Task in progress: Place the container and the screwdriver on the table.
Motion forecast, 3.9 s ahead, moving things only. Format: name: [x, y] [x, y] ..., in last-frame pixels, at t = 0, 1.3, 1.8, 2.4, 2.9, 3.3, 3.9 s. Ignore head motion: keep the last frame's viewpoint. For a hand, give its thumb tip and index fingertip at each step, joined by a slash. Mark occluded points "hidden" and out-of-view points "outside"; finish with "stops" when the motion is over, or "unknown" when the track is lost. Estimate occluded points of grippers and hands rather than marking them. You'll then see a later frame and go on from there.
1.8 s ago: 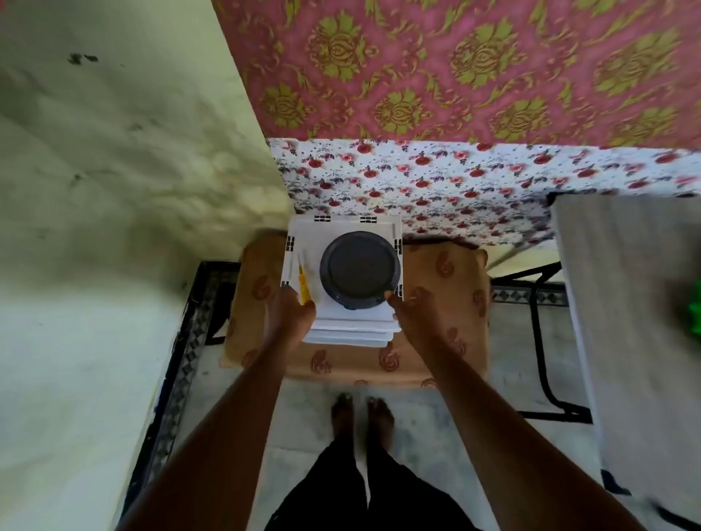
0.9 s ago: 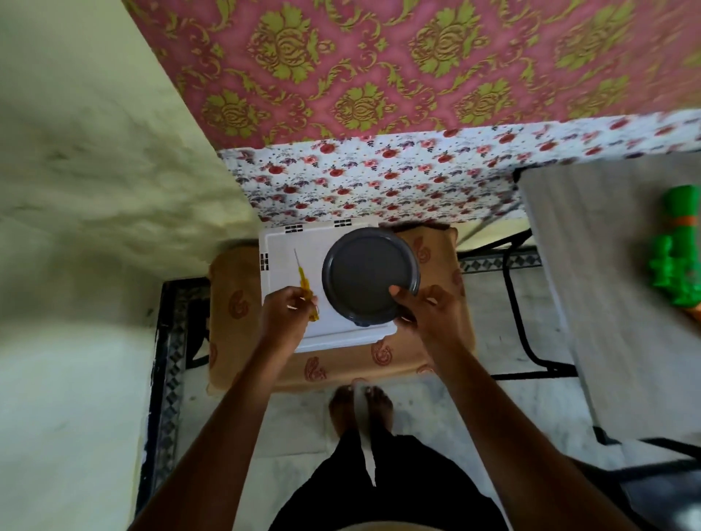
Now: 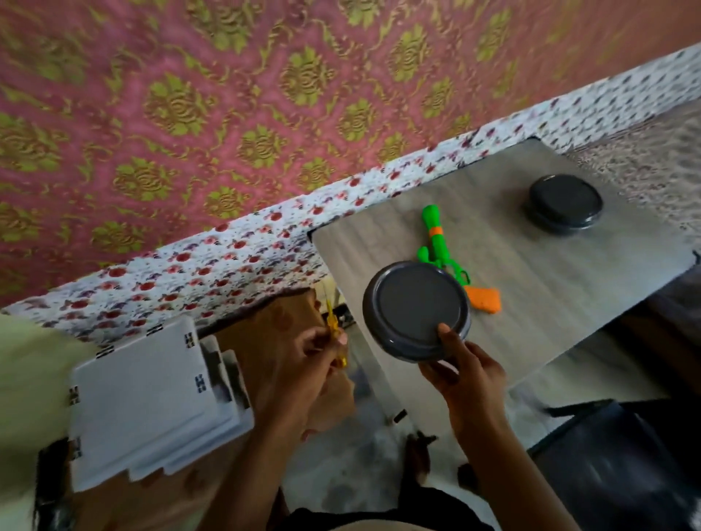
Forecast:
small dark round container: [416, 310] [520, 229] [555, 225] [604, 201] [561, 151] [547, 167] [541, 183]
large dark round container: [564, 204] [564, 204] [564, 204] [564, 204] [564, 204] [563, 203] [539, 211]
yellow screwdriver: [333, 323] [481, 238] [528, 237] [550, 225] [519, 214] [522, 208] [496, 214]
left hand: [341, 336]/[340, 335] [488, 245]/[486, 248] [534, 250]/[543, 246] [557, 230]/[560, 235] [525, 222]/[532, 223] [532, 213]/[530, 215] [506, 221]/[504, 221]
right hand: [440, 330]/[437, 336] [561, 219]/[555, 229] [613, 210]/[605, 220] [655, 189]/[653, 200] [606, 132]/[609, 142] [584, 155]/[583, 161] [575, 172]/[574, 179]

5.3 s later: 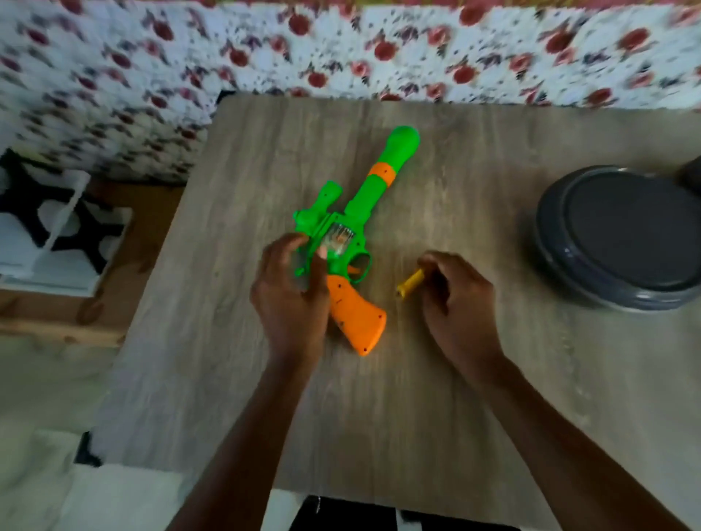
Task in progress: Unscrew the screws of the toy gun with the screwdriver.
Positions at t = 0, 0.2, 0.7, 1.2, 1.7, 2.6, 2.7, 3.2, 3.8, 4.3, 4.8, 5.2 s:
yellow screwdriver: [412, 282] [390, 272] [419, 312] [445, 330] [402, 298] [375, 338] stops
green and orange toy gun: [343, 235] [339, 241] [341, 259] [358, 267] [330, 254] [338, 249] [336, 250] [334, 250] [336, 252] [334, 247] [334, 251] [334, 256]
orange battery cover: [357, 317] [357, 317] [357, 317] [375, 328] [360, 309] [375, 312] [375, 312] [374, 313] [374, 316] [374, 309] [374, 313] [375, 318]
left hand: [318, 253]/[306, 241] [319, 261]/[280, 249] [367, 305]/[313, 275] [385, 327]/[352, 303] [352, 297]/[356, 290] [363, 301]/[369, 284] [363, 302]/[369, 283] [361, 302]/[367, 290] [365, 310]/[368, 288] [362, 302]/[369, 286] [362, 301]/[367, 291] [363, 302]/[369, 302]
right hand: [431, 285]/[424, 259] [399, 278]/[387, 257] [395, 308]/[388, 305] [413, 338]/[474, 304] [380, 308]/[430, 260] [365, 334]/[379, 298] [372, 326]/[381, 294] [367, 331]/[374, 309] [369, 328]/[370, 303] [368, 328]/[371, 305] [368, 332]/[372, 296] [367, 325]/[369, 293]

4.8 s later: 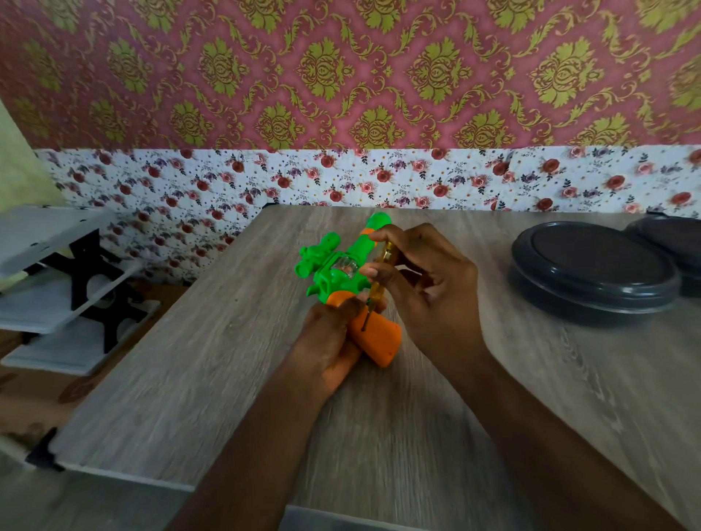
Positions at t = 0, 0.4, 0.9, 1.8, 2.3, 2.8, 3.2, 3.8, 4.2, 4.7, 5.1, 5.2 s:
right hand: [371, 260]/[374, 233] [370, 261]/[372, 231] [372, 262]/[376, 234] [372, 262]/[386, 234] [366, 271]/[376, 237] [374, 260]/[394, 237] [376, 264]/[390, 238] [369, 264]/[380, 234] [374, 264]/[374, 230] [375, 263]/[376, 226] [368, 264]/[376, 223] [378, 263]/[380, 216]

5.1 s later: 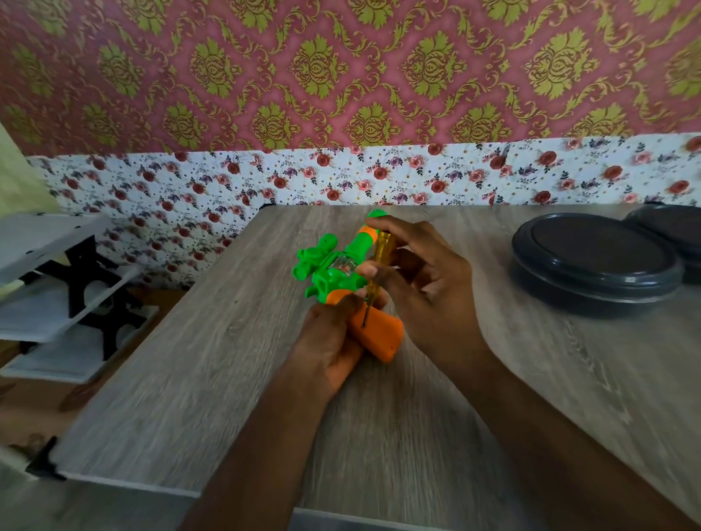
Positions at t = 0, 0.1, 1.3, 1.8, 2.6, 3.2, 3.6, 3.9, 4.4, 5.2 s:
yellow screwdriver: [377, 272] [378, 272] [376, 272] [378, 270] [375, 270] [376, 271] [376, 270] [376, 269] [400, 248] [389, 267]
green and orange toy gun: [342, 267] [341, 267] [341, 267] [341, 267] [341, 267] [341, 268] [342, 268] [341, 268] [341, 268] [315, 272]
orange battery cover: [380, 333] [380, 333] [379, 331] [381, 332] [380, 331] [381, 332] [381, 332] [380, 333] [379, 331] [359, 321]
left hand: [362, 299]/[365, 291] [362, 300]/[365, 290] [360, 297]/[361, 287] [362, 298]/[364, 285] [365, 297]/[364, 285] [362, 298]/[365, 284] [361, 298]/[365, 284] [366, 295]/[367, 281] [368, 294]/[367, 279] [305, 277]/[334, 280]
right hand: [369, 260]/[376, 219] [379, 259]/[379, 212] [370, 267]/[374, 216] [375, 264]/[377, 213] [368, 266]/[369, 216] [366, 268]/[367, 219] [372, 268]/[370, 215] [366, 269]/[368, 219] [400, 248]/[410, 203] [383, 293]/[376, 291]

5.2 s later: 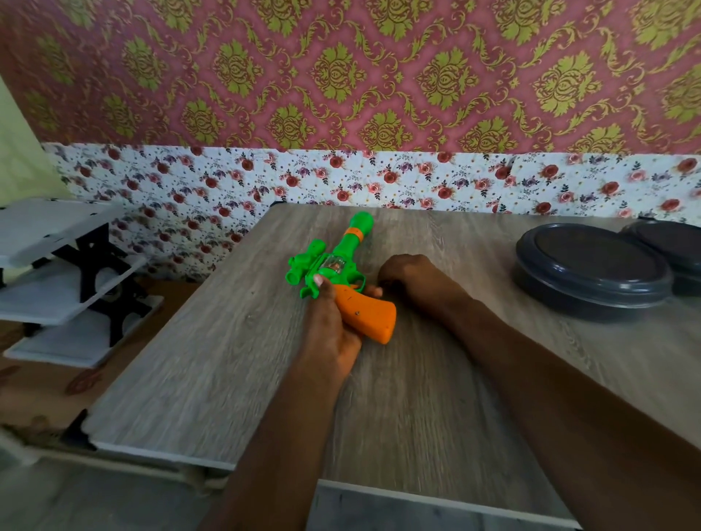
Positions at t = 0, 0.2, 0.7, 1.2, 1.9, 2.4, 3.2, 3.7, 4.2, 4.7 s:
yellow screwdriver: [403, 265] [400, 268] [394, 276] stops
green and orange toy gun: [333, 266] [334, 266] [349, 256] [415, 257] [423, 250] [340, 255] [326, 273] [329, 274] [337, 271] [340, 270]
orange battery cover: [372, 314] [373, 314] [384, 317] hidden hidden [388, 317] [375, 327] [380, 331] [382, 340] [432, 351]
left hand: [323, 271]/[350, 275] [323, 273]/[351, 276] [359, 280]/[363, 272] [413, 290]/[399, 263] [430, 272]/[416, 257] [336, 280]/[331, 273] [327, 302]/[329, 296] [337, 296]/[331, 297] [332, 291]/[348, 296] [340, 294]/[349, 307]
right hand: [394, 290]/[387, 288] [398, 291]/[384, 287] [382, 300]/[374, 296] [405, 325]/[386, 311] [406, 317]/[386, 297] [427, 321]/[407, 295] [422, 353]/[403, 324] [442, 317]/[421, 308] [382, 348]/[366, 309] [375, 329]/[365, 301]

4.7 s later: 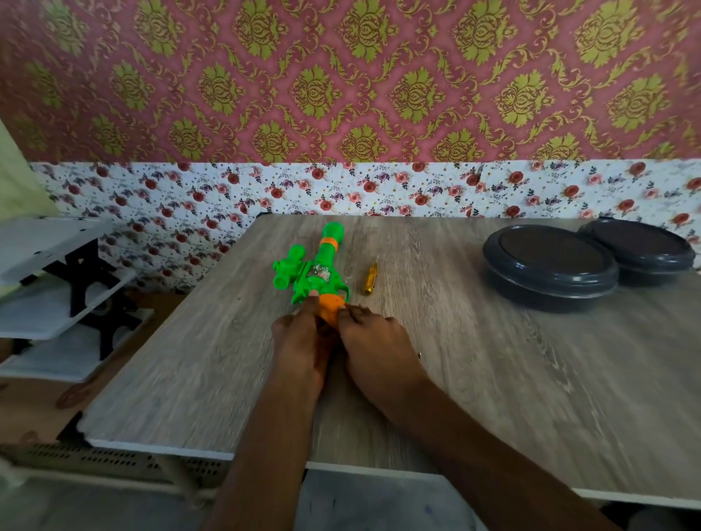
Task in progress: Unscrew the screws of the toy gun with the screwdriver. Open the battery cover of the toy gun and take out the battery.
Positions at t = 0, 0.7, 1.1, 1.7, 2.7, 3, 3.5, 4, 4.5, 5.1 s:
yellow screwdriver: [370, 279] [370, 279] [370, 279] [370, 279] [370, 279] [370, 279] [371, 274] [372, 278] [367, 297] [372, 287]
green and orange toy gun: [319, 274] [320, 277] [322, 278] [320, 279] [311, 279] [307, 283] stops
orange battery cover: [391, 337] [455, 348] [460, 367] hidden [442, 371] stops
left hand: [319, 296]/[328, 307] [320, 297]/[326, 300] [321, 298]/[328, 299] [316, 299]/[324, 296] [331, 294]/[303, 296] [321, 304]/[300, 302] [316, 306]/[298, 304] [317, 308]/[319, 306] stops
right hand: [351, 326]/[343, 301] [452, 350]/[441, 343] [459, 373]/[433, 344] [385, 339]/[376, 319] [352, 350]/[349, 335] [372, 291]/[363, 281] [384, 287]/[383, 284] [404, 259]/[390, 263] [395, 285]/[384, 281] [388, 274]/[383, 267]

